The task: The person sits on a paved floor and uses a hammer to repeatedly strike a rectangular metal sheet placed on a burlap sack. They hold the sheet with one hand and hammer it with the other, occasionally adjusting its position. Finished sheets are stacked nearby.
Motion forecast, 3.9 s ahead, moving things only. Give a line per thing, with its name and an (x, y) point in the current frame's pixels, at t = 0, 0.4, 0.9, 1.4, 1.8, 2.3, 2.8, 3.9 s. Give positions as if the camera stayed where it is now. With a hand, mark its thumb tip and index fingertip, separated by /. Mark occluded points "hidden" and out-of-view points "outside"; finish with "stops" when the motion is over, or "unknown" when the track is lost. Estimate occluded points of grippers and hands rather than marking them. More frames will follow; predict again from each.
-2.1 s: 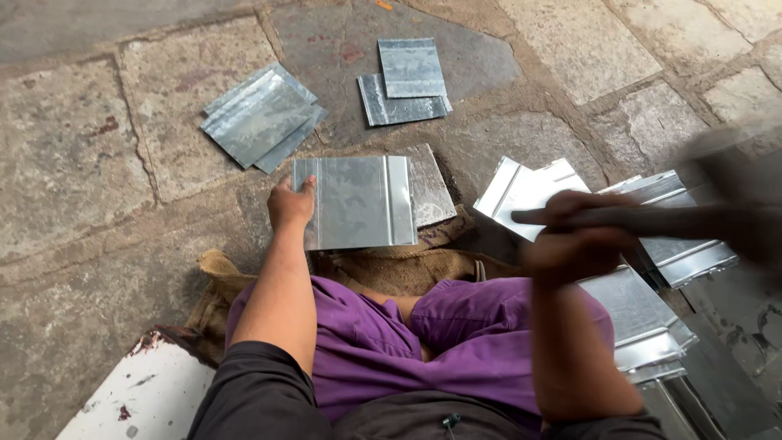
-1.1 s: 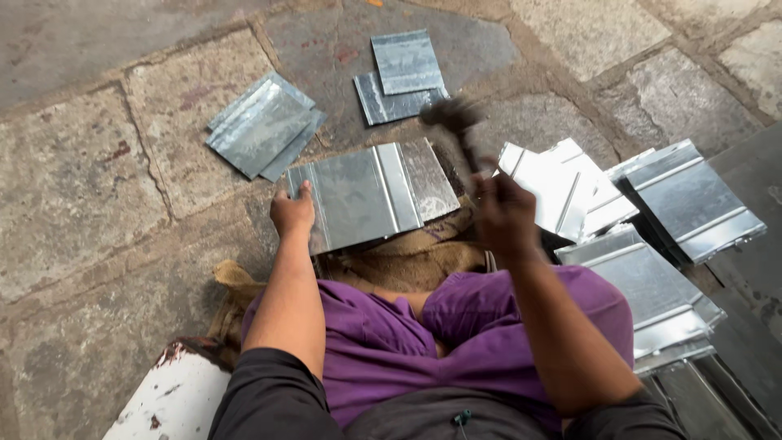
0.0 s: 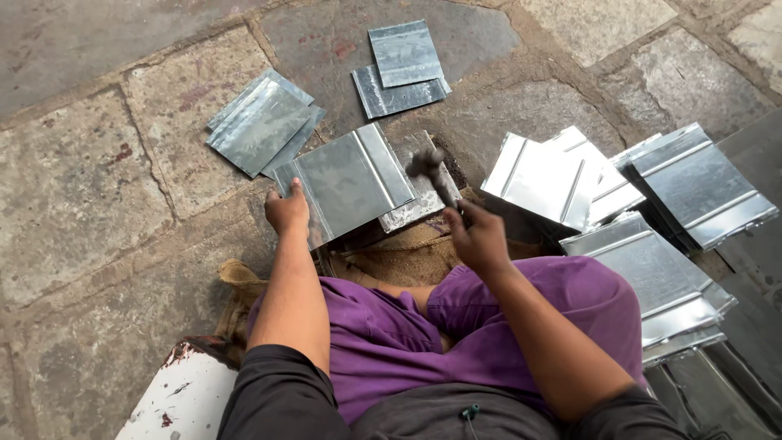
ribbed rectangular metal sheet: (345, 185) (342, 185) (361, 186) (361, 170) (365, 174) (342, 171) stops
dark hammer: (442, 187) (446, 192) (475, 196) (477, 196) (479, 190) (461, 185) (474, 188) (438, 195)
left hand: (296, 178)/(286, 194) (295, 182)/(286, 193) (302, 183)/(300, 183) (326, 217)/(336, 198) (303, 192)/(302, 197) (308, 189)/(292, 185) (320, 172)/(280, 176) (317, 172)/(285, 173)
right hand: (449, 210)/(451, 204) (451, 214)/(455, 215) (468, 199)/(466, 213) (470, 197)/(468, 204) (471, 197)/(470, 203) (460, 207)/(468, 190) (468, 213)/(477, 203) (449, 210)/(454, 191)

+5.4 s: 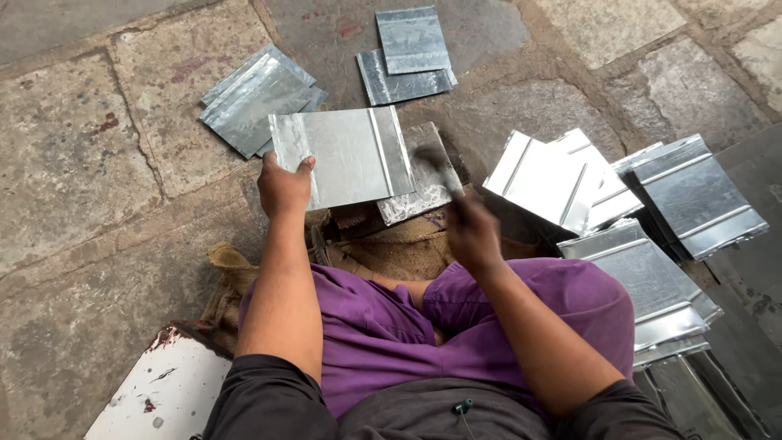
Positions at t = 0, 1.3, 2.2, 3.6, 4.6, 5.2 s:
ribbed rectangular metal sheet: (342, 158) (343, 162) (342, 167) (342, 174) stops
dark hammer: (450, 183) (491, 144) (458, 155) (431, 178) (438, 165) (451, 145)
right hand: (453, 201)/(458, 182) (476, 185)/(486, 161) (456, 183)/(464, 165) (436, 201)/(442, 182) (438, 193)/(441, 180) (452, 181)/(460, 161)

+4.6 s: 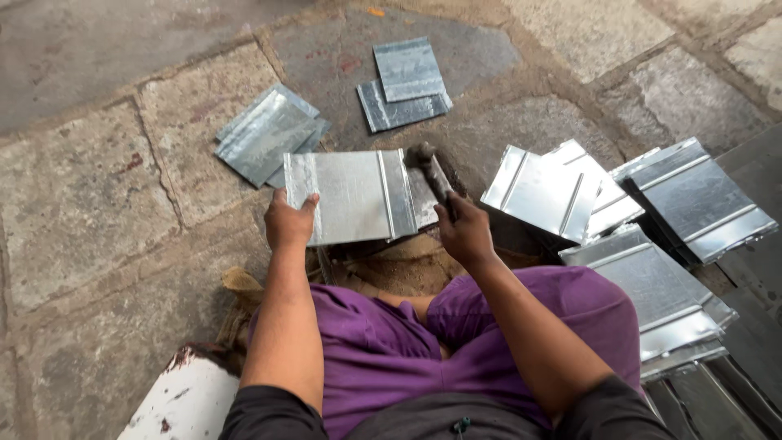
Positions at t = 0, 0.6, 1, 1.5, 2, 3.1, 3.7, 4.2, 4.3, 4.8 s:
dark hammer: (436, 182) (443, 163) (436, 182) (434, 175) (431, 178) (448, 156) (463, 159) (460, 162) (433, 178) (426, 186)
right hand: (438, 209)/(440, 197) (447, 197)/(453, 177) (438, 203)/(443, 192) (437, 200)/(441, 190) (435, 201)/(441, 186) (448, 189)/(452, 173) (455, 186)/(457, 172) (451, 186)/(455, 172) (433, 199)/(438, 190) (434, 197)/(437, 184)

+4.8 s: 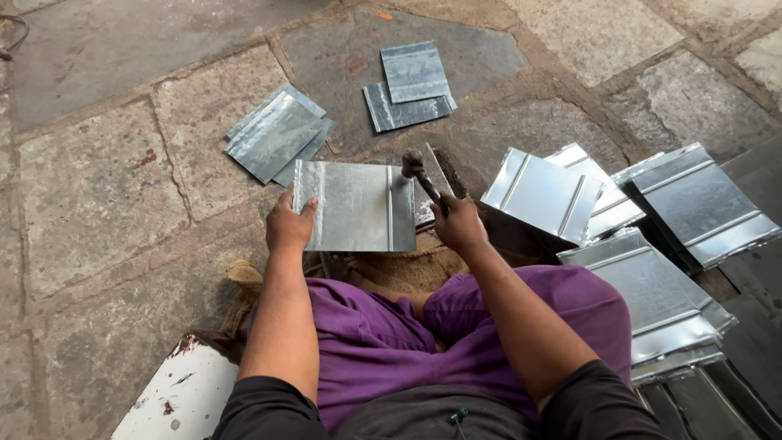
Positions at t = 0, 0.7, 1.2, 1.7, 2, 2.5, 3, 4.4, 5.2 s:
ribbed rectangular metal sheet: (353, 205) (353, 211) (352, 211) (358, 190) (362, 191) (374, 205) (373, 205) (379, 212) (376, 214)
dark hammer: (429, 187) (451, 146) (438, 163) (448, 175) (464, 161) (512, 153) (668, 84) (428, 190) (463, 124)
left hand: (317, 200)/(291, 193) (316, 204)/(292, 195) (314, 204)/(291, 197) (318, 192)/(304, 200) (331, 186)/(295, 178) (344, 190)/(309, 171) (343, 191)/(309, 172) (346, 196)/(314, 176) (343, 197)/(311, 180)
right hand: (437, 198)/(440, 186) (450, 180)/(450, 166) (439, 192)/(442, 181) (450, 196)/(457, 185) (465, 192)/(473, 165) (494, 185)/(490, 185) (530, 149)/(521, 140) (447, 200)/(446, 197) (466, 168)/(464, 159)

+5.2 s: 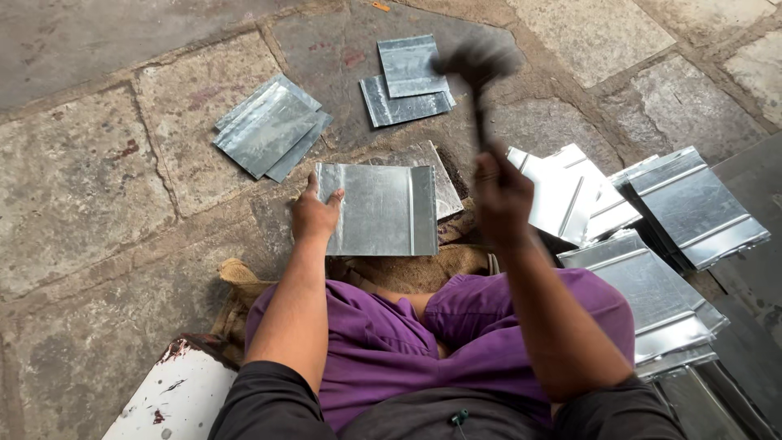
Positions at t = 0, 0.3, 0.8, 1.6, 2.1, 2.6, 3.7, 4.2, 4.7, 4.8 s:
ribbed rectangular metal sheet: (376, 209) (378, 208) (379, 207) (382, 203) (382, 199) (383, 198) stops
dark hammer: (480, 120) (484, 172) (609, 141) (433, 196) (511, 182) (692, 136) (589, 102) (495, 120) (458, 164) (506, 121)
left hand: (343, 191)/(309, 172) (345, 189)/(310, 171) (345, 188)/(311, 170) (346, 185)/(314, 169) (345, 181)/(315, 167) (343, 181)/(314, 167) (334, 180)/(309, 165) (333, 179)/(310, 165) (336, 181)/(311, 167) (344, 184)/(311, 167)
right hand: (482, 164)/(478, 155) (479, 200)/(471, 189) (531, 184)/(517, 178) (453, 210)/(454, 199) (484, 208)/(480, 196) (553, 171)/(544, 171) (544, 179)/(544, 154) (502, 177)/(498, 176) (469, 203)/(473, 204) (511, 182)/(508, 185)

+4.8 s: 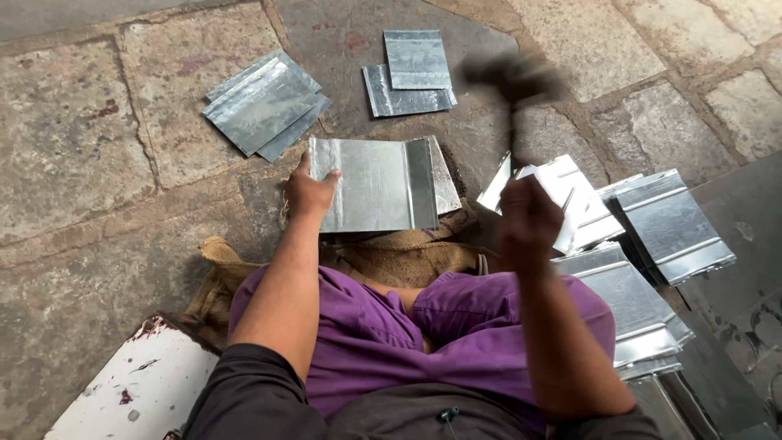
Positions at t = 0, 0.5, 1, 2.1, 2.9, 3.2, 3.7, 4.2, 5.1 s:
ribbed rectangular metal sheet: (373, 185) (372, 183) (368, 185) (366, 180) (365, 179) (364, 178) (357, 174) stops
dark hammer: (512, 126) (459, 166) (433, 207) (496, 197) (443, 183) (681, 189) (630, 124) (497, 148) (479, 199)
left hand: (336, 172)/(303, 152) (335, 170)/(302, 150) (327, 173)/(297, 154) (324, 168)/(295, 152) (319, 165)/(293, 152) (318, 165)/(291, 151) (309, 163)/(284, 151) stops
right hand: (511, 186)/(506, 189) (465, 203)/(470, 214) (450, 222)/(455, 214) (473, 222)/(478, 209) (457, 219)/(463, 223) (553, 212)/(555, 192) (552, 201)/(549, 192) (492, 210)/(495, 206) (474, 233)/(475, 220)

